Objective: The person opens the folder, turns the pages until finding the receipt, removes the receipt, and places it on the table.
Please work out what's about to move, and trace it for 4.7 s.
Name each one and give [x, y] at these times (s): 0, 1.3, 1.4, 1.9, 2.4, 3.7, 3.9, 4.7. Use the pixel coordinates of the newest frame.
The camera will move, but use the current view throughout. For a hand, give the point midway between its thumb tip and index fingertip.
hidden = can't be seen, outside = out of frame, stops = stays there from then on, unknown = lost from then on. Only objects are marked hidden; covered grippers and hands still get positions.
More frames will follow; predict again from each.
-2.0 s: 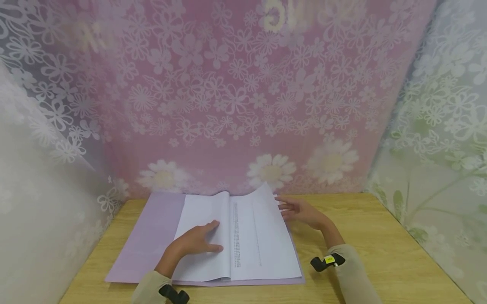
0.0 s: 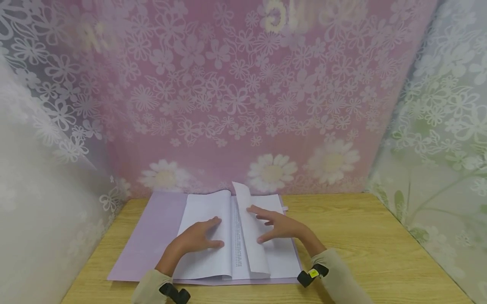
white printed page: [250, 234] [240, 235] [238, 234] [235, 233] [219, 233] [209, 234] [208, 234] [205, 236]
right hand: [257, 223] [248, 225] [248, 225] [247, 225] [245, 229] unknown

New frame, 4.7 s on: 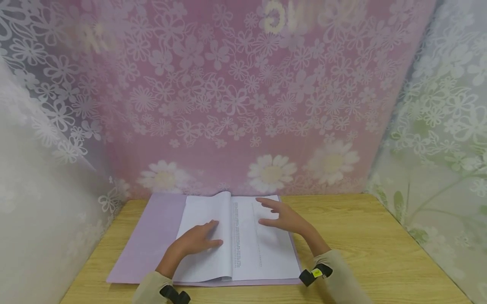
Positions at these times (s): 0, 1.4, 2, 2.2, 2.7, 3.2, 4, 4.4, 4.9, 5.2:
white printed page: [263, 237] [262, 237] [262, 236] [262, 236] [262, 235] [262, 234] [258, 234] [256, 233] [257, 233] [252, 234]
right hand: [263, 210] [283, 210] [282, 209] [282, 206] [282, 202] [283, 204] [277, 212] [272, 214] [264, 219] [260, 223]

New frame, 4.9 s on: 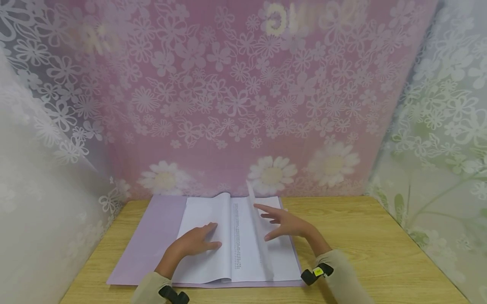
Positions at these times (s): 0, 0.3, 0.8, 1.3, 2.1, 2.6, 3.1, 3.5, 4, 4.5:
white printed page: [257, 234] [253, 235] [245, 236] [241, 237] [236, 236] [233, 236] [226, 235] [216, 234] [207, 235] [205, 236]
right hand: [264, 220] [261, 224] [256, 231] [253, 234] [251, 233] [249, 231] [247, 230] [243, 235] [238, 245] [238, 243]

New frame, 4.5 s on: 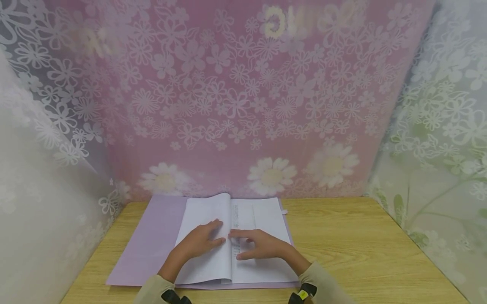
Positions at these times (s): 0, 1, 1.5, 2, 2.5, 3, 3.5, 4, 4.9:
right hand: [238, 245] [270, 210] [277, 210] [280, 211] [280, 214] [279, 215] [278, 216] [278, 215] [278, 210]

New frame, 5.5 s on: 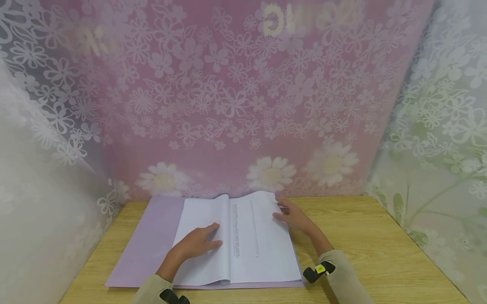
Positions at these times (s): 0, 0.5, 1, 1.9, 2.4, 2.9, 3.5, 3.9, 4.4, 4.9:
white printed page: [262, 236] [262, 237] [262, 236] [258, 235] [254, 236] [252, 235] [243, 236] [240, 235] [236, 237] [234, 236]
right hand: [279, 204] [281, 203] [281, 204] [275, 206] [268, 218] [260, 227] [256, 233] [254, 235] unknown

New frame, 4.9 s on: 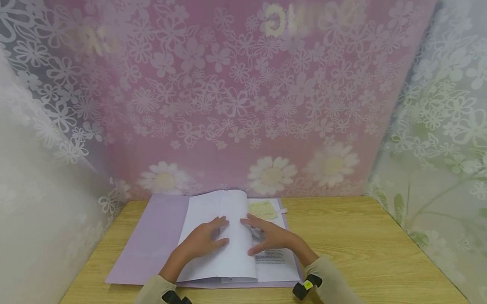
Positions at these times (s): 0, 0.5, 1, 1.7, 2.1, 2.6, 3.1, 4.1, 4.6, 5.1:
white printed page: [234, 236] [229, 235] [222, 235] [211, 236] [208, 236] [206, 237] stops
right hand: [249, 235] [247, 232] [244, 234] [241, 245] [239, 248] [239, 246] [249, 227] [271, 202] stops

